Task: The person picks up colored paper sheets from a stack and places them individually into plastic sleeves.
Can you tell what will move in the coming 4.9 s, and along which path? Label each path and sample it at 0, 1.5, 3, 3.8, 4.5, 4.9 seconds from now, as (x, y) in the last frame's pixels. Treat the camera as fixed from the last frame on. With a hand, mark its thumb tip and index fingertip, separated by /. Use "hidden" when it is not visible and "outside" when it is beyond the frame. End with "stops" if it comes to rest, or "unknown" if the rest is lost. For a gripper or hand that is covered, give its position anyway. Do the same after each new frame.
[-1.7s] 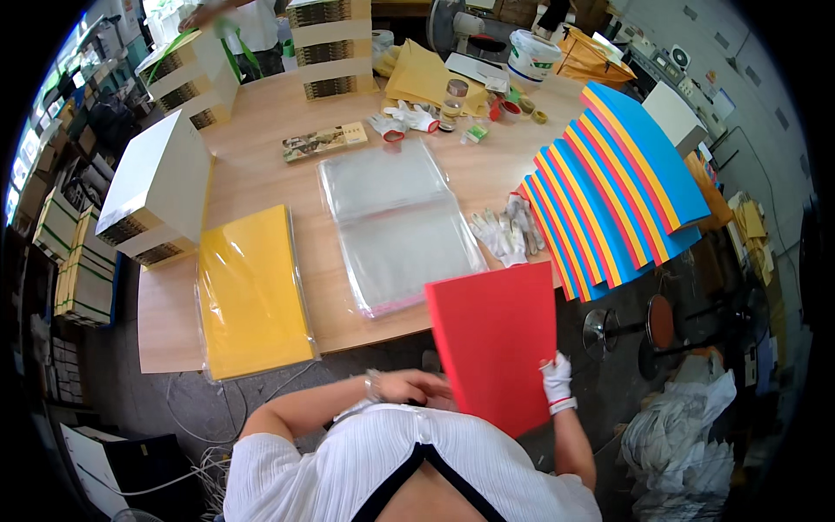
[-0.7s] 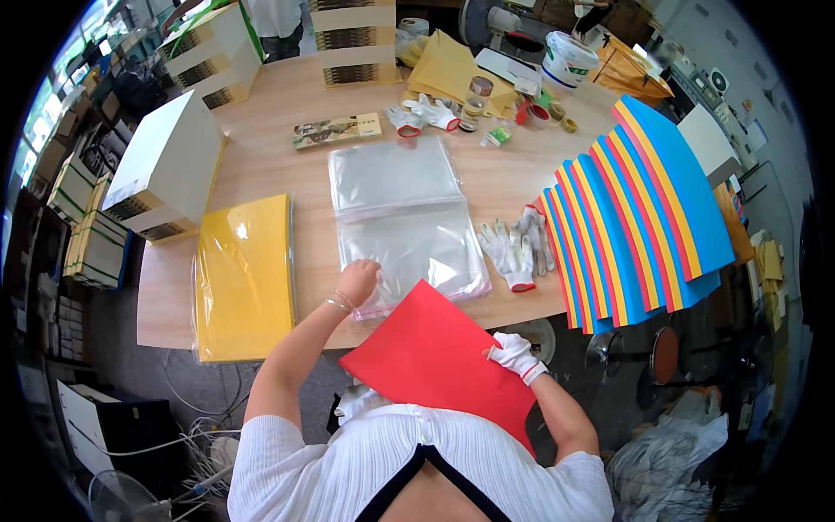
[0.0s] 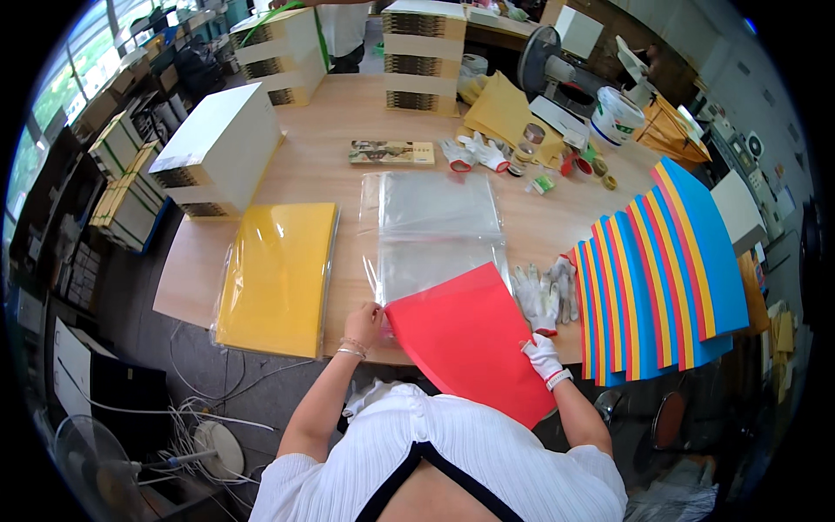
bundle of red paper sheets: (470, 342) (451, 316) (452, 299) stops
clear plastic sleeve: (417, 248) (444, 223) (452, 300) stops
left hand: (382, 308)/(381, 309) (407, 260)/(404, 252) (396, 384)/(395, 373) (388, 398)/(382, 384) (441, 386)/(444, 374) (411, 419)/(415, 415)
right hand: (520, 343)/(530, 350) (503, 248)/(499, 253) (500, 380)/(505, 376) (517, 366)/(524, 354) (467, 225)/(463, 221) (501, 260)/(503, 247)

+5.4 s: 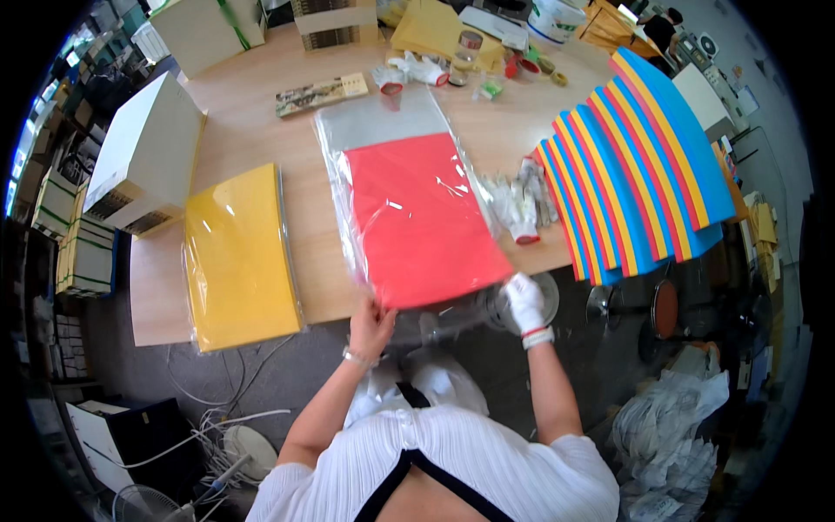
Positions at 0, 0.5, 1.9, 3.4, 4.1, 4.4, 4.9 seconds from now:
bundle of red paper sheets: (423, 217) (420, 228) (420, 228) (261, 247) (257, 257) (225, 221) (225, 221)
clear plastic sleeve: (424, 222) (422, 230) (411, 234) (264, 250) (258, 257) (225, 221) (225, 221)
left hand: (394, 316)/(378, 311) (391, 345)/(402, 350) (373, 345)/(371, 340) (213, 334)/(205, 313) (203, 275)/(198, 262) (297, 233)/(301, 228) (411, 237)/(411, 234)
right hand: (504, 284)/(505, 291) (465, 326)/(469, 324) (503, 303)/(503, 300) (332, 305)/(347, 300) (418, 270)/(420, 266) (712, 225)/(715, 215) (711, 214)/(714, 204)

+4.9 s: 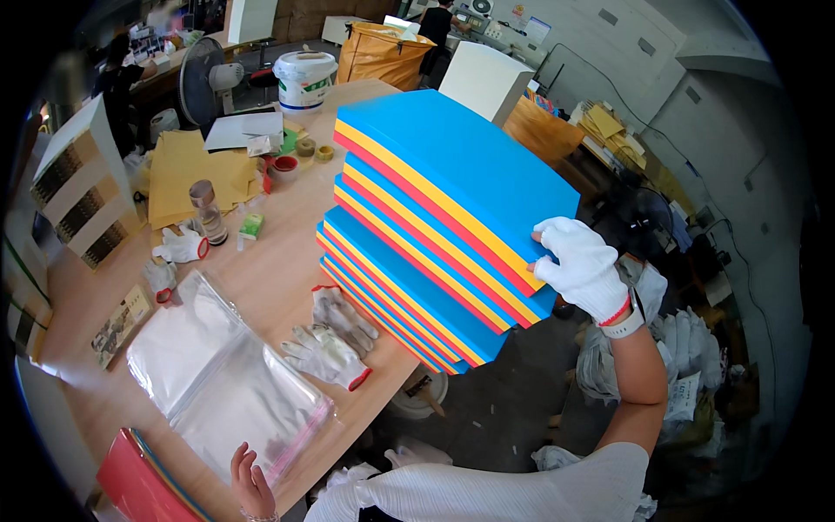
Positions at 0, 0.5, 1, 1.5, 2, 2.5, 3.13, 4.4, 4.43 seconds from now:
bundle of blue paper sheets: (457, 167) (457, 167) (457, 167) (457, 167) (458, 169) (456, 126) (460, 118) (388, 372) (390, 381)
left hand: (253, 465)/(254, 457) (249, 429)/(255, 425) (243, 420)/(247, 415) (242, 421)/(245, 416) (234, 413)/(237, 403) (429, 153)/(449, 177) (441, 89)/(450, 108) (392, 516)/(374, 458) outside/(378, 472)
right hand: (546, 259)/(546, 240) (548, 260)/(545, 244) (551, 265)/(551, 247) (548, 265)/(548, 244) (539, 275)/(536, 239) (566, 181)/(570, 157) (579, 198)/(556, 201) (450, 309)/(471, 307) (449, 328)/(470, 325)

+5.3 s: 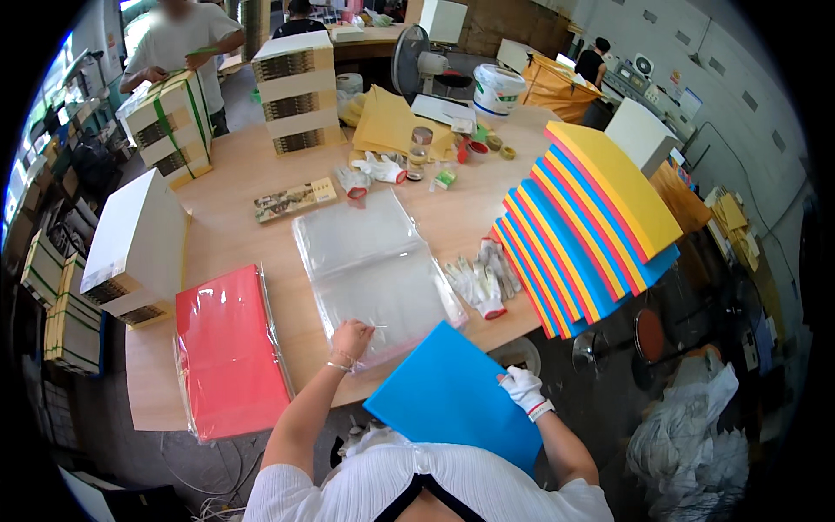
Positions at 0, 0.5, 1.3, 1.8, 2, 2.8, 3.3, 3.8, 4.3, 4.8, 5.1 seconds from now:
bundle of blue paper sheets: (457, 398) (448, 352) (434, 353) (442, 341) (442, 337) (402, 323) (406, 327) (403, 338) (399, 311) (401, 304) (398, 313)
clear plastic sleeve: (385, 303) (342, 286) (329, 288) (342, 288) (372, 281) (360, 256) (374, 269) (390, 309) (399, 311) (401, 303) (398, 316)
left hand: (372, 329)/(367, 333) (332, 343)/(329, 341) (329, 353)/(317, 346) (356, 357)/(360, 354) (365, 359)/(370, 357) (346, 280)/(336, 274) (363, 310)/(350, 308) (368, 371)/(357, 360) (386, 394)/(371, 381) (389, 384)/(380, 382) (387, 401)/(379, 398)
right hand: (495, 377)/(508, 380) (479, 325)/(487, 331) (465, 323)/(474, 327) (478, 311)/(487, 318) (484, 314)/(493, 322) (443, 244)/(443, 241) (442, 277)/(442, 282) (457, 338)/(456, 344) (471, 352)/(475, 350) (475, 339)/(478, 340) (478, 367)/(480, 363)

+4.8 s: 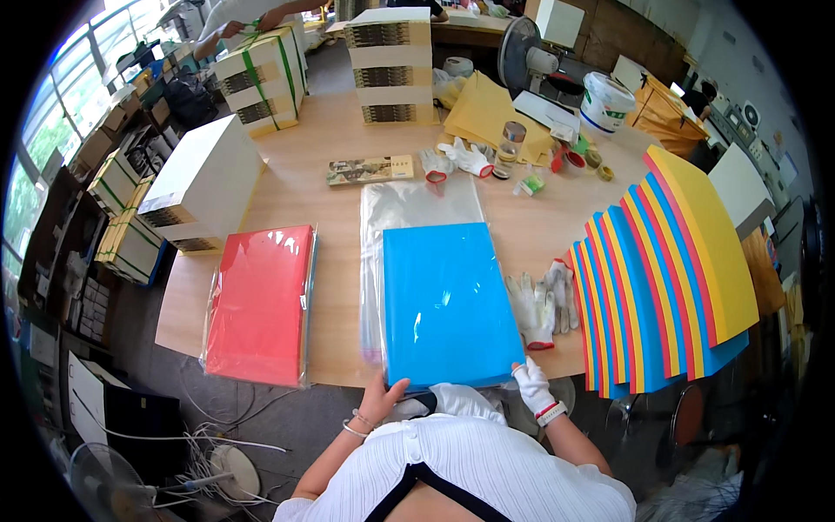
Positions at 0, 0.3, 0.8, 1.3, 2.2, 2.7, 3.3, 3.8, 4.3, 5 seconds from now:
bundle of blue paper sheets: (450, 305) (444, 314) stops
clear plastic sleeve: (450, 305) (444, 317) (446, 325) (447, 322) (445, 326) (443, 323) (445, 323) (441, 327) (440, 327) (439, 316)
left hand: (406, 384)/(399, 378) (399, 398)/(394, 393) (386, 439)/(384, 439) (453, 409)/(452, 408) (390, 431)/(381, 422) (385, 415)/(384, 426) (376, 419)/(389, 423) (355, 408)/(359, 397) (362, 405)/(364, 402) (374, 381)/(374, 378)
right hand: (512, 367)/(516, 369) (505, 397)/(509, 393) (530, 398)/(540, 389) (465, 237)/(461, 231) (457, 425)/(444, 427) (439, 426)/(435, 422) (389, 444)/(393, 440) (526, 442)/(539, 417) (505, 402)/(505, 398) (499, 374)/(503, 373)

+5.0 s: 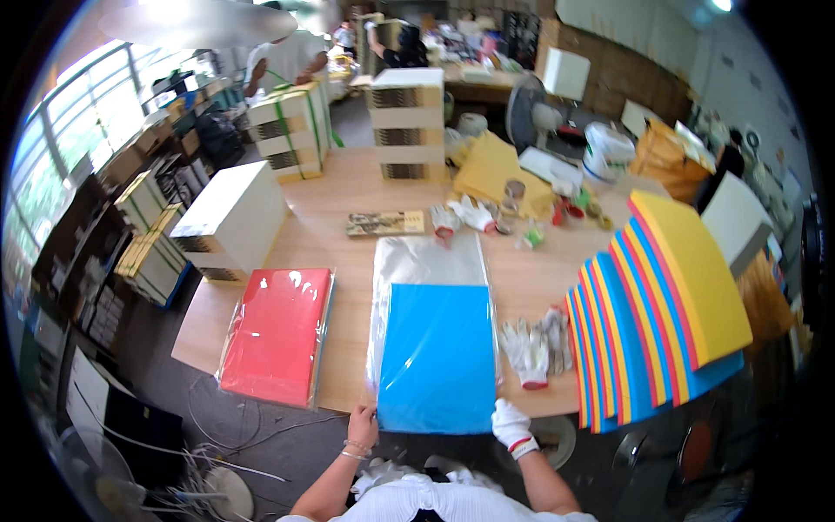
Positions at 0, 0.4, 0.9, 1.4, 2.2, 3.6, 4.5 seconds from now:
bundle of blue paper sheets: (438, 358) (431, 358) (282, 329) (278, 333) (309, 285) hidden hidden
clear plastic sleeve: (438, 358) (432, 357) (286, 329) (280, 334) (309, 285) hidden hidden
bundle of yellow paper sheets: (698, 274) (698, 274) (698, 274) (698, 274) (698, 274) (698, 274) (689, 244)
left hand: (376, 414)/(375, 412) (391, 394)/(386, 382) (236, 372)/(235, 348) (237, 386)/(234, 366) (401, 333)/(407, 309) (475, 351)/(486, 340) (543, 326)/(553, 326)
right hand: (494, 412)/(498, 411) (489, 402)/(486, 405) (339, 394)/(355, 393) (303, 398)/(330, 402) (698, 377)/(706, 354) (702, 353)/(710, 339) (726, 325)/(731, 302)

